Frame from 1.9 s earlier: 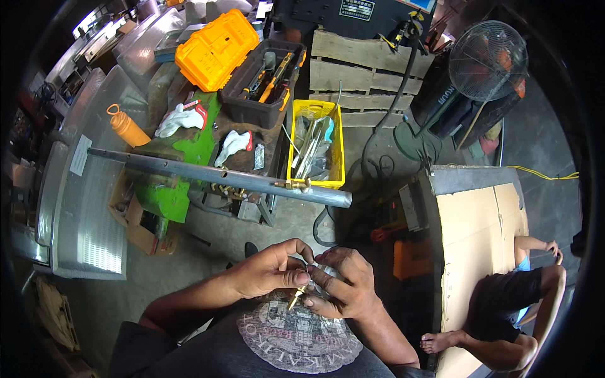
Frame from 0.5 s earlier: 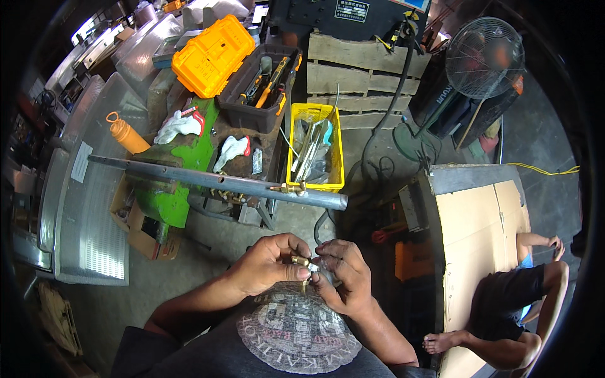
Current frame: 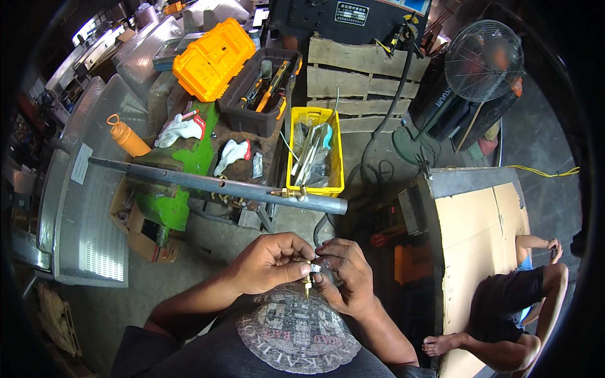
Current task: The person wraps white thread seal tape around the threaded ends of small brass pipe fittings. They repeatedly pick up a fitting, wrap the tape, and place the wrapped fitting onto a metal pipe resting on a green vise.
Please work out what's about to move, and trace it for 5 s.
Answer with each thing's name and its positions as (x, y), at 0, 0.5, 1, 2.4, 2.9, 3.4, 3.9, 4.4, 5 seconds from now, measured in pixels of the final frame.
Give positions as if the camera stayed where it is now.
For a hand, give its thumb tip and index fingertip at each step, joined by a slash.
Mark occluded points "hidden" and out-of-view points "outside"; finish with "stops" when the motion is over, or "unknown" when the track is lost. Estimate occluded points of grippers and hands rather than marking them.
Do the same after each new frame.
white thread seal tape roll: (327, 277) (318, 267) (317, 269) (317, 275) (319, 278) (323, 271) (325, 273) (326, 286) (322, 295)
small brass valve fitting: (308, 277) (298, 254) (299, 261) (300, 252) (298, 252) (304, 255) (311, 265) (311, 275) (298, 269)
left hand: (305, 271)/(312, 258) (299, 262)/(296, 242) (293, 247)/(290, 239) (305, 265)/(308, 231) (304, 265)/(301, 246) (303, 265)/(308, 247) (297, 263)/(320, 245) (300, 274)/(303, 270) (303, 280)/(298, 262)
right hand: (313, 276)/(319, 262) (307, 277)/(313, 251) (305, 282)/(311, 256) (310, 279)/(311, 264) (312, 277)/(314, 252) (322, 264)/(313, 250) (327, 257)/(313, 253) (311, 308)/(313, 272) (308, 314)/(307, 278)

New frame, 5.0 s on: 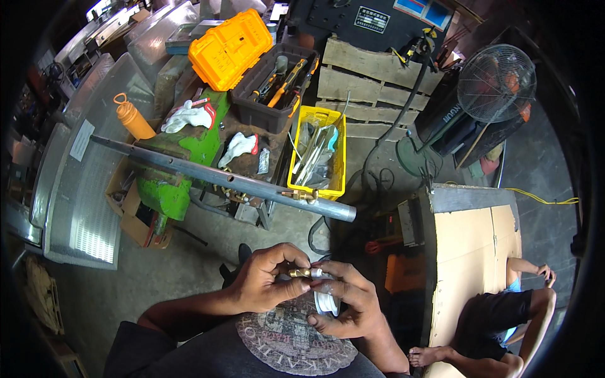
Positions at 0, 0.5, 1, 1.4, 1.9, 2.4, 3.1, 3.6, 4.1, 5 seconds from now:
white thread seal tape roll: (326, 301) (333, 297) (339, 282) (332, 273) (333, 273) (329, 270) (321, 280) (321, 289) (312, 291) (312, 293)
small brass valve fitting: (304, 273) (302, 265) (308, 285) (304, 272) (300, 278) (302, 270) (294, 271) (302, 274) (295, 282) (296, 276)
left hand: (309, 285)/(305, 266) (308, 273)/(299, 259) (306, 293)/(309, 278) (306, 281)/(310, 266) (305, 293)/(304, 271) (309, 282)/(308, 264) (307, 286)/(307, 269) (310, 282)/(303, 280) (301, 288)/(299, 288) (302, 285)/(299, 281)
right hand: (310, 318)/(314, 284) (323, 320)/(320, 286) (367, 271)/(328, 260) (366, 247)/(319, 264) (368, 246)/(320, 267) (363, 242)/(317, 267) (309, 290)/(315, 275) (310, 302)/(325, 303) (301, 302)/(319, 304) (307, 285)/(305, 294)

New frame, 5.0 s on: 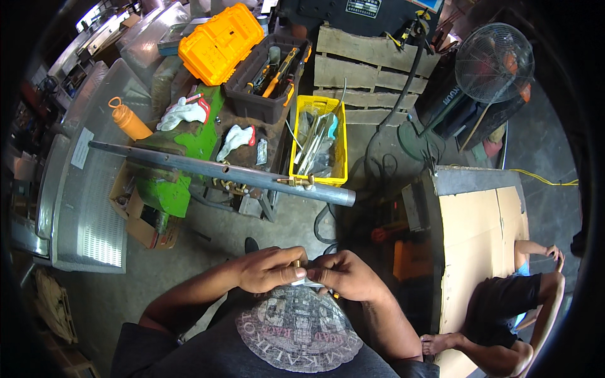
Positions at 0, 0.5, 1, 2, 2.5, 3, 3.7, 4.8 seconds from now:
white thread seal tape roll: (314, 283) (318, 273) (317, 266) (317, 261) (320, 265) (317, 272) hidden hidden
small brass valve fitting: (297, 266) (291, 261) (292, 257) (303, 253) (303, 262) (295, 269) (292, 284) hidden
left hand: (303, 275)/(301, 271) (301, 283)/(305, 245) (304, 271)/(307, 249) (299, 264)/(322, 239) (294, 271)/(326, 245) (293, 277)/(325, 251) (295, 298)/(331, 252) (259, 163)/(256, 163)
right hand: (308, 274)/(307, 284) (309, 260)/(310, 266) (309, 253)/(320, 259) (299, 271)/(304, 268) (304, 273)/(308, 279) (305, 280)/(307, 290) (303, 299)/(297, 288) (318, 298)/(321, 299)

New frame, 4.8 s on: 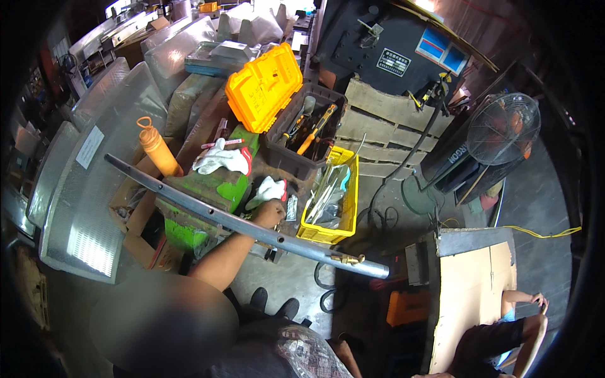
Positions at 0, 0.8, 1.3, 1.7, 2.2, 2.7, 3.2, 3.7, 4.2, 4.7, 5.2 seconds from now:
white thread seal tape roll: hidden hidden (314, 315) (304, 303) (302, 319) (302, 314) (298, 317) (293, 313) (295, 312) (306, 317) (304, 314)
small brass valve fitting: (277, 228) (277, 228) (280, 249) (284, 271) (261, 291) (275, 279) (270, 298) (265, 298) (264, 292) (265, 294) (272, 300)
left hand: (285, 215)/(282, 213) (279, 239)/(278, 232) (286, 242)/(280, 237) (282, 265)/(284, 264) (271, 284)/(276, 283) (276, 281)/(286, 272) (284, 308)/(289, 298) (281, 318)/(285, 300) (279, 304)/(283, 296) (278, 306)/(284, 299) (283, 312)/(290, 303)
right hand: (322, 343)/(323, 343) (308, 350)/(306, 348) (311, 317)/(311, 314) (298, 303)/(299, 300) (307, 313)/(304, 312) (296, 313)/(299, 305) (308, 326)/(314, 282) (299, 330)/(312, 282) (296, 324)/(308, 286) (297, 319)/(297, 312) (297, 317)/(301, 311)

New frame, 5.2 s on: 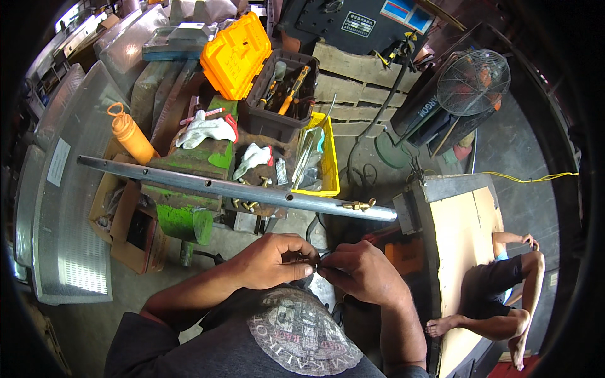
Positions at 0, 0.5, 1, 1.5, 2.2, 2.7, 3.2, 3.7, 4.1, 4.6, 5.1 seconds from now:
white thread seal tape roll: (331, 269) (323, 269) (315, 271) (320, 283) (325, 288) (312, 286) (313, 291) (318, 295) (319, 292) (319, 302) (317, 307)
small brass valve fitting: (301, 260) (311, 252) (304, 236) (298, 234) (308, 241) (316, 239) (308, 248) (311, 250) (307, 239) (301, 245) (307, 252)
left hand: (309, 273)/(312, 263) (304, 266)/(307, 252) (297, 247)/(298, 222) (303, 245)/(293, 227) (306, 253)/(302, 248) (308, 255)/(309, 223) (307, 268)/(318, 243) (304, 265)/(318, 242) (312, 262)/(311, 227) (313, 267)/(316, 244) (311, 275)/(318, 254)
right hand: (325, 274)/(326, 268) (319, 277)/(319, 260) (315, 271)/(317, 246) (329, 267)/(318, 242) (339, 269)/(318, 249) (317, 278)/(317, 247) (311, 285)/(312, 254) (317, 289)/(314, 257) (319, 283)/(316, 255) (324, 280)/(316, 263) (320, 288)/(321, 276)

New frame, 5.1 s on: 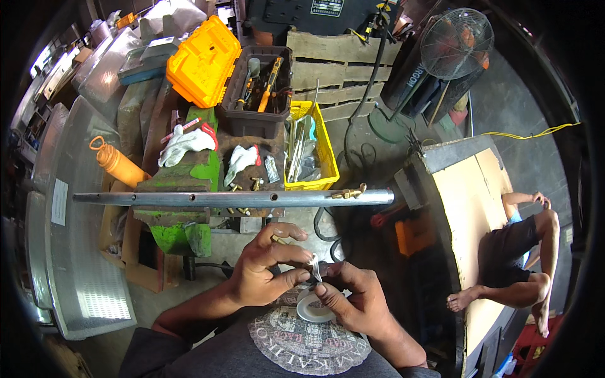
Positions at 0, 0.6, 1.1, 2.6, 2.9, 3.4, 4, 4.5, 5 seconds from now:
white thread seal tape roll: (316, 308) (327, 303) (323, 297) (336, 302) (331, 311) (332, 323) (331, 321) (325, 314) (325, 303)
small brass valve fitting: (297, 253) (303, 266) (307, 264) (312, 264) (324, 274) (308, 290) (302, 292) (303, 288) (297, 281)
left hand: (306, 275)/(307, 254) (292, 277)/(311, 254) (308, 279)/(301, 256) (316, 275)/(325, 253) (309, 273)/(323, 256) (299, 287)/(323, 270) (293, 290)/(310, 271) (291, 282)/(302, 264) (287, 275)/(293, 260)
right hand: (315, 289)/(316, 275) (303, 300)/(313, 287) (301, 296)/(310, 281) (325, 282)/(332, 277) (324, 293)/(336, 282) (319, 304)/(322, 288) (319, 306)/(319, 290) (315, 291)/(310, 280) (305, 307)/(313, 284)

